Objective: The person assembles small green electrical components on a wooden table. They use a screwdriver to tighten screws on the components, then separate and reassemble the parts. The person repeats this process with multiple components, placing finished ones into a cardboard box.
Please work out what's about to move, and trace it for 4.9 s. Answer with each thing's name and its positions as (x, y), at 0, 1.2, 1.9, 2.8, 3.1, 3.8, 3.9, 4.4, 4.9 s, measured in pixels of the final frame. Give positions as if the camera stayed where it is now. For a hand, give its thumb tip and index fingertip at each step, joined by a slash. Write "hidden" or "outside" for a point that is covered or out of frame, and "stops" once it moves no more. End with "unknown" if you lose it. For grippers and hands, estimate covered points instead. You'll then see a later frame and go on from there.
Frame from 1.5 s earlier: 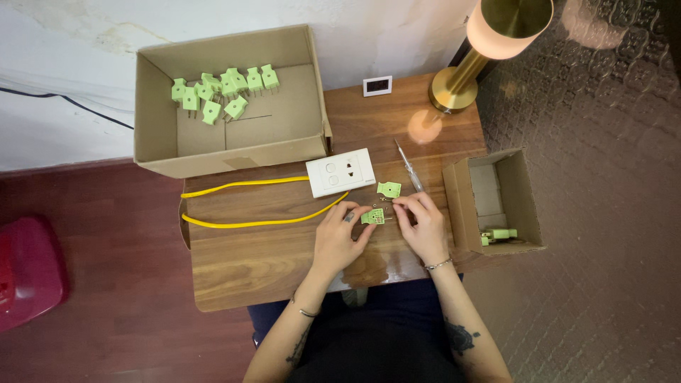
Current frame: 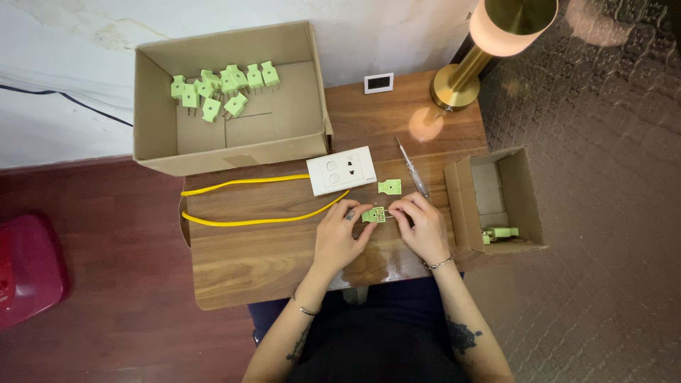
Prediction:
green plug cover: (390, 187) (389, 191) (395, 190) (394, 191) (394, 192) (384, 208) (381, 211) (374, 215) (374, 215)
right hand: (391, 210)/(390, 210) (396, 203)/(393, 191) (403, 200)/(400, 193) (396, 204)/(403, 186) (396, 203)/(401, 185) (388, 216)/(396, 214) (387, 219)/(394, 216) (380, 222)/(389, 218) (381, 223)/(389, 218)

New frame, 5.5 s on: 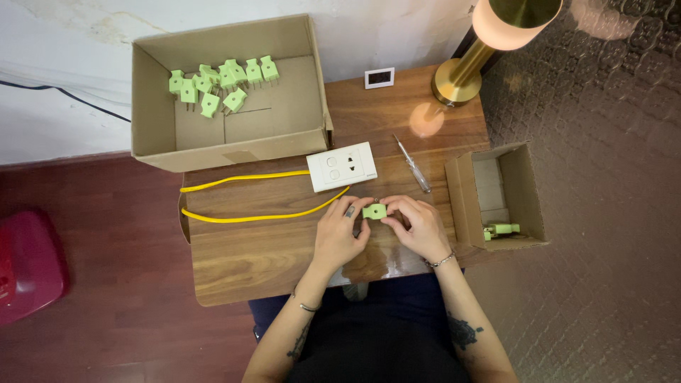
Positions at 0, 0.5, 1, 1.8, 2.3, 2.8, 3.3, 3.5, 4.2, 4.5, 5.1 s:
left hand: (363, 224)/(371, 202) (369, 223)/(373, 203) (373, 220)/(371, 209) (378, 225)/(376, 205) (356, 212)/(365, 202) (359, 208)/(361, 205) (360, 211)/(361, 205) (359, 210)/(360, 206) (358, 210)/(359, 207) (359, 211)/(359, 208) (376, 216)/(378, 213)

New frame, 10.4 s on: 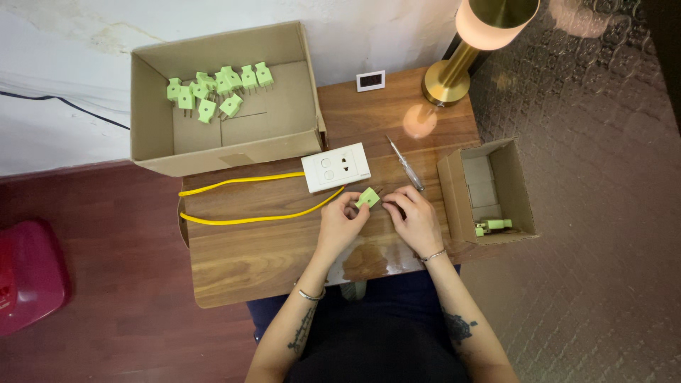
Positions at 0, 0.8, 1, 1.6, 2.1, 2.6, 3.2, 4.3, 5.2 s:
clear-handled screwdriver: (405, 164) (405, 164) (405, 164) (405, 164) (405, 164) (405, 164) (401, 166) (396, 214) (392, 213)
right hand: (385, 204)/(384, 202) (386, 204)/(386, 204) (383, 206)/(384, 206) (381, 207)/(384, 206) (383, 205)/(386, 204) (400, 194)/(399, 184) (403, 181)/(409, 179) (404, 229)/(404, 221) (399, 226)/(402, 212)

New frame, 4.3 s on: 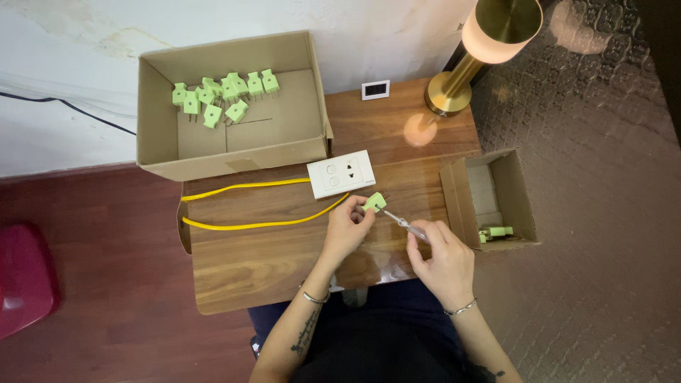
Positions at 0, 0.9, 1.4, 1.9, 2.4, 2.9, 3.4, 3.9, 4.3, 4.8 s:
right hand: (411, 237)/(411, 229) (406, 234)/(409, 220) (406, 233)/(408, 216) (402, 235)/(404, 213) (402, 231)/(404, 217) (402, 231)/(405, 213) (403, 229)/(409, 209) (405, 232)/(405, 214) (404, 231)/(403, 217) (404, 233)/(402, 226)

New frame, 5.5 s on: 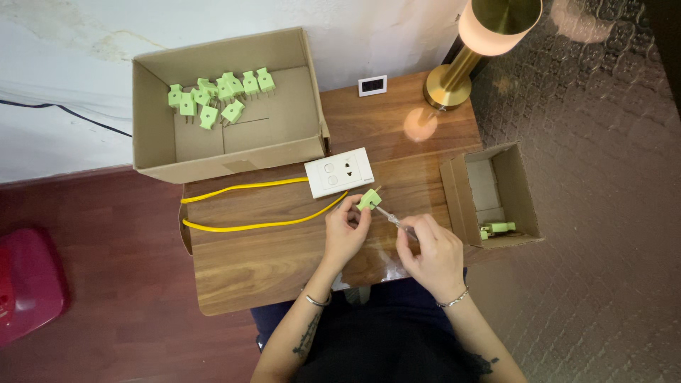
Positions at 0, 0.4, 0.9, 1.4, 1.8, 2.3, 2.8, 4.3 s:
right hand: (402, 232)/(402, 227) (405, 231)/(410, 222) (405, 227)/(412, 227) (405, 229)/(408, 226) (403, 228)/(407, 222) (404, 224)/(407, 219) stops

